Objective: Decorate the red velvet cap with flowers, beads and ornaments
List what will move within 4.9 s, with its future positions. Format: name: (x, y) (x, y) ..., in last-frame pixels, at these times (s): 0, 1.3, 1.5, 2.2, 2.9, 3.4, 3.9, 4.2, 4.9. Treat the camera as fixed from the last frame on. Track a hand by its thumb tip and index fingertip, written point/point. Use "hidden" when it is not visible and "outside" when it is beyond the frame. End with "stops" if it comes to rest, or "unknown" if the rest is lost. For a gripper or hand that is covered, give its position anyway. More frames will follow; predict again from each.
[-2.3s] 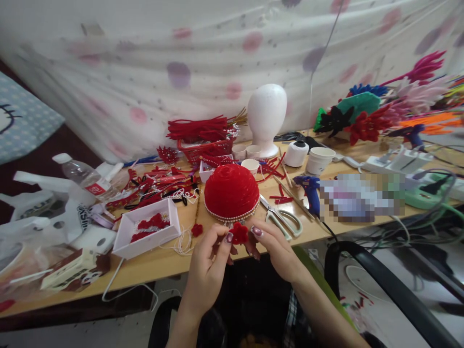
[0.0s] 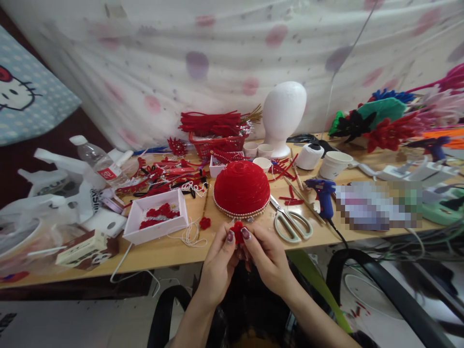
small red velvet flower: (238, 232) (245, 249) (245, 249) (245, 245) (245, 237) (248, 232) (254, 235) (257, 234) (262, 235)
left hand: (236, 233)/(242, 236) (235, 236)/(239, 254) (233, 238)/(240, 248) (236, 233)/(240, 249) (236, 228)/(240, 245) (224, 217)/(238, 234) (251, 230)/(252, 226) (256, 231)/(254, 224) (258, 233)/(256, 229)
right hand: (243, 232)/(243, 251) (246, 239)/(247, 256) (247, 245)/(245, 254) (252, 234)/(246, 249) (249, 237)/(249, 248) (257, 231)/(253, 241) (262, 232)/(260, 243) (265, 230)/(261, 242) (264, 224)/(261, 236)

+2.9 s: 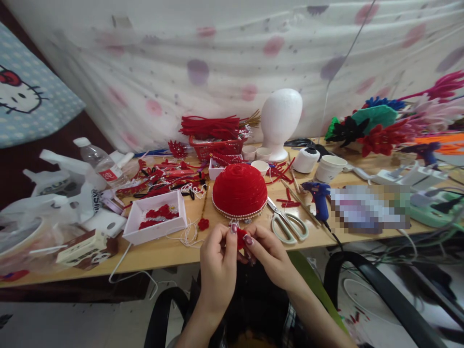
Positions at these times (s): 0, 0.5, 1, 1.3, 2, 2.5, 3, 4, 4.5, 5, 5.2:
small red velvet flower: (241, 237) (245, 232) (250, 235) (254, 233) (258, 235) (254, 237) (256, 237) (250, 231) (248, 235) (246, 229) (255, 221)
left hand: (233, 228)/(237, 245) (222, 217)/(235, 234) (247, 230)/(248, 226) (252, 231)/(251, 224) (255, 233)/(253, 229) (254, 231)/(253, 230) (257, 232)/(256, 232) (244, 229)/(244, 234) (244, 233)/(251, 240) (241, 229)/(245, 235) (232, 223)/(233, 222)
right hand: (245, 237)/(245, 247) (253, 231)/(250, 241) (258, 232)/(256, 243) (261, 230)/(257, 241) (260, 225)/(257, 236) (257, 229)/(258, 247) (259, 228)/(256, 246) (263, 224)/(254, 244) (254, 230)/(253, 249) (257, 226)/(252, 232) (265, 223)/(263, 229)

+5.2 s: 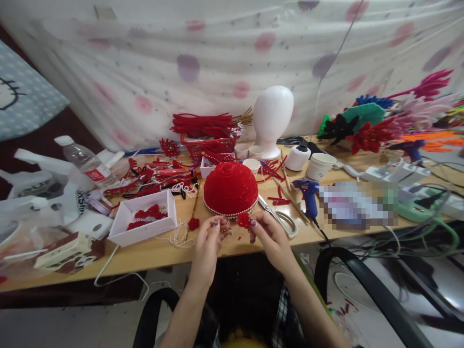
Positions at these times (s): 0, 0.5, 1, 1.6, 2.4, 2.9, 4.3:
small red velvet flower: (244, 220) (253, 212) (257, 191) (251, 182) (238, 187) (238, 191) (240, 188)
red velvet cap with pearl trim: (231, 189) (231, 189) (229, 171) (225, 166) (228, 168) (227, 172) (229, 169)
left hand: (221, 222)/(222, 221) (218, 227)/(215, 221) (221, 194)/(217, 192) (230, 184)/(219, 174) (233, 193)/(225, 176) (235, 189)/(225, 179) (226, 185)/(226, 178)
right hand: (253, 221)/(251, 228) (260, 211)/(260, 214) (265, 192)/(265, 194) (259, 181)/(257, 183) (245, 185)/(245, 191) (244, 192)/(236, 189) (242, 185)/(242, 186)

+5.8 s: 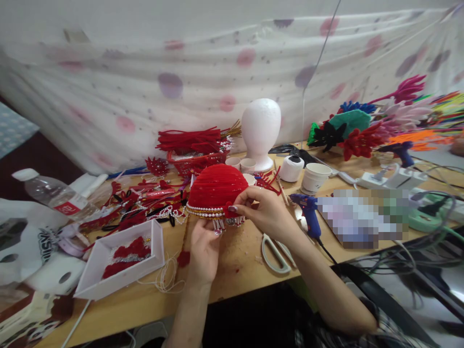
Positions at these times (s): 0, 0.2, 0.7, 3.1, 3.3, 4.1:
small red velvet flower: (229, 211) (227, 208) (224, 224) hidden hidden (236, 276)
red velvet cap with pearl trim: (218, 191) (217, 191) (213, 200) (214, 205) (213, 206) (217, 213)
left hand: (220, 230)/(217, 212) (220, 228)/(215, 209) (226, 236)/(215, 219) (219, 230)/(193, 235) (220, 236)/(201, 239) (230, 277)/(232, 275)
right hand: (233, 208)/(236, 210) (233, 205)/(234, 208) (230, 220)/(229, 223) unknown

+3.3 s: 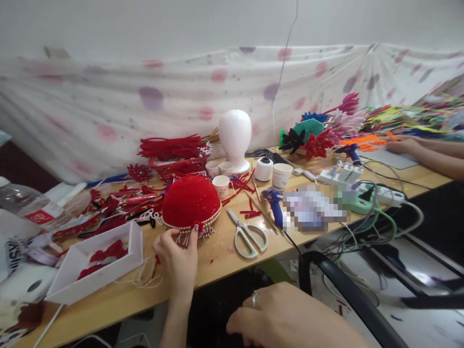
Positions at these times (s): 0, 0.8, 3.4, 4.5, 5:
small red velvet flower: hidden (211, 264) (212, 260) (204, 234) (203, 236)
blue hot glue gun: (274, 201) (274, 201) (274, 201) (246, 237) (242, 242)
left hand: (196, 229)/(178, 233) (205, 266)/(208, 263) (208, 260)/(206, 271) (197, 237)/(199, 250) (198, 240)/(200, 252)
right hand: (238, 345)/outside (219, 270)/(214, 267) (234, 241)/(238, 254) (239, 248)/(246, 258) (238, 256)/(249, 262)

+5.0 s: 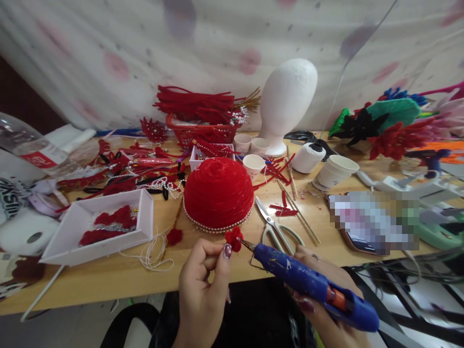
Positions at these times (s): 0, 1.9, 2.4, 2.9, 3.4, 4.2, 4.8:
small red velvet flower: (234, 239) (218, 235) (221, 232) (222, 241) (234, 244) (259, 232) (274, 242)
blue hot glue gun: (312, 283) (334, 248) (328, 208) (330, 212) stops
left hand: (228, 246)/(227, 260) (212, 237)/(212, 254) (213, 238)/(214, 240) (213, 257)/(219, 254) (225, 273)/(233, 259) (213, 263)/(207, 243) (222, 265)/(212, 253)
right hand: (291, 292)/(300, 296) (318, 244)/(304, 242) (314, 210)/(319, 219) unknown

